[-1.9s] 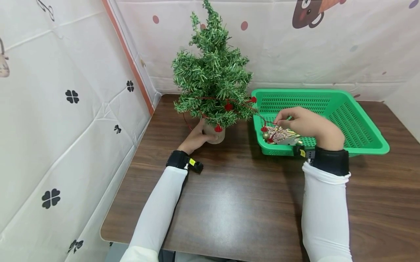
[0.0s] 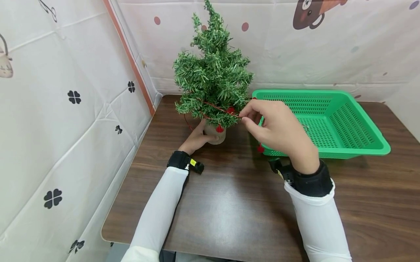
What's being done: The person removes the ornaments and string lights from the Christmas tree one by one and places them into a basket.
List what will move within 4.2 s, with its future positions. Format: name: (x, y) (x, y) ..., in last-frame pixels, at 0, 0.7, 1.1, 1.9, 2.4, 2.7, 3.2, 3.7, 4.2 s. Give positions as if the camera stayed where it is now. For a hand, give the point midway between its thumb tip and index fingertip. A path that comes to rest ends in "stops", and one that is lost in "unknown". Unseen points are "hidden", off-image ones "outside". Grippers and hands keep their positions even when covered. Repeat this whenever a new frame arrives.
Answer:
small green Christmas tree: (214, 79) (214, 80) (213, 80) (216, 80) (214, 79) (220, 79) (223, 80) (221, 79) (227, 80)
red string lights: (233, 114) (235, 113) (240, 108) (245, 108) (255, 104) (252, 108) (240, 116) (237, 121) (209, 123)
right hand: (244, 119) (246, 118) (254, 111) (262, 109) (274, 103) (269, 109) (260, 118) (258, 124) (237, 129)

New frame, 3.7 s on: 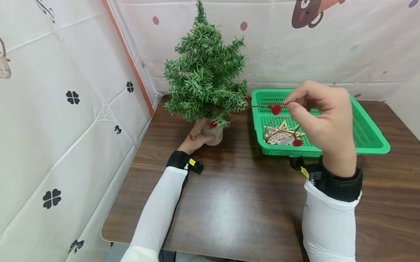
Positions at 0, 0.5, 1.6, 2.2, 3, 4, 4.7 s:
red string lights: (268, 106) (252, 114) (266, 105) (267, 111) (251, 133) (218, 120) (219, 121)
right hand: (294, 102) (289, 110) (311, 100) (299, 111) (281, 143) (225, 120) (219, 123)

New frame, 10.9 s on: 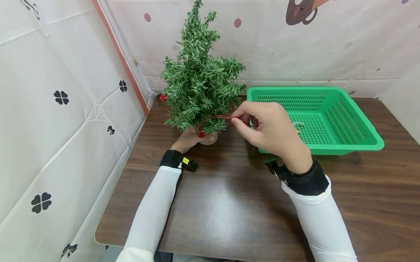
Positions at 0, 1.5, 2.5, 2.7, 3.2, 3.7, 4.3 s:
red string lights: (225, 117) (236, 105) (247, 104) (246, 106) (246, 110) (238, 110) (225, 114)
right hand: (235, 121) (254, 106) (284, 102) (278, 108) (272, 127) (256, 110) (234, 112)

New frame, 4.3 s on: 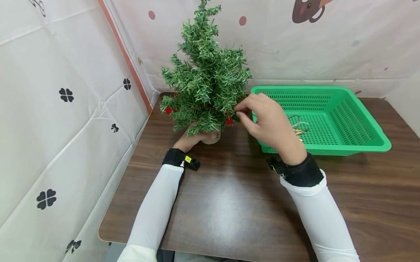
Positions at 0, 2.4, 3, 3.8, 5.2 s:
small green Christmas tree: (206, 77) (207, 78) (206, 77) (213, 78) (220, 78)
red string lights: (230, 114) (251, 101) (257, 98) (254, 105) (245, 116)
left hand: (216, 128) (206, 130) (208, 133) (212, 133) (200, 135)
right hand: (239, 111) (271, 95) (282, 90) (282, 98) (290, 109)

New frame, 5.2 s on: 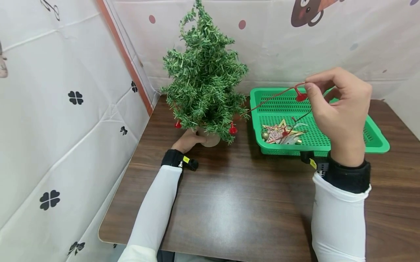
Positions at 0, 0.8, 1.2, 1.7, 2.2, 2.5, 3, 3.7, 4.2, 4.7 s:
red string lights: (272, 97) (279, 93) (283, 92) (286, 95) (283, 108) (294, 103) (277, 108) (249, 123) (249, 123) (247, 127)
left hand: (204, 139) (212, 126) (215, 129) (215, 127) (215, 127) (216, 128) (217, 135) (217, 134) (217, 136) (216, 130)
right hand: (313, 77) (334, 70) (345, 67) (328, 80) (319, 98) (344, 86) (319, 94) (286, 112) (246, 124) (245, 130)

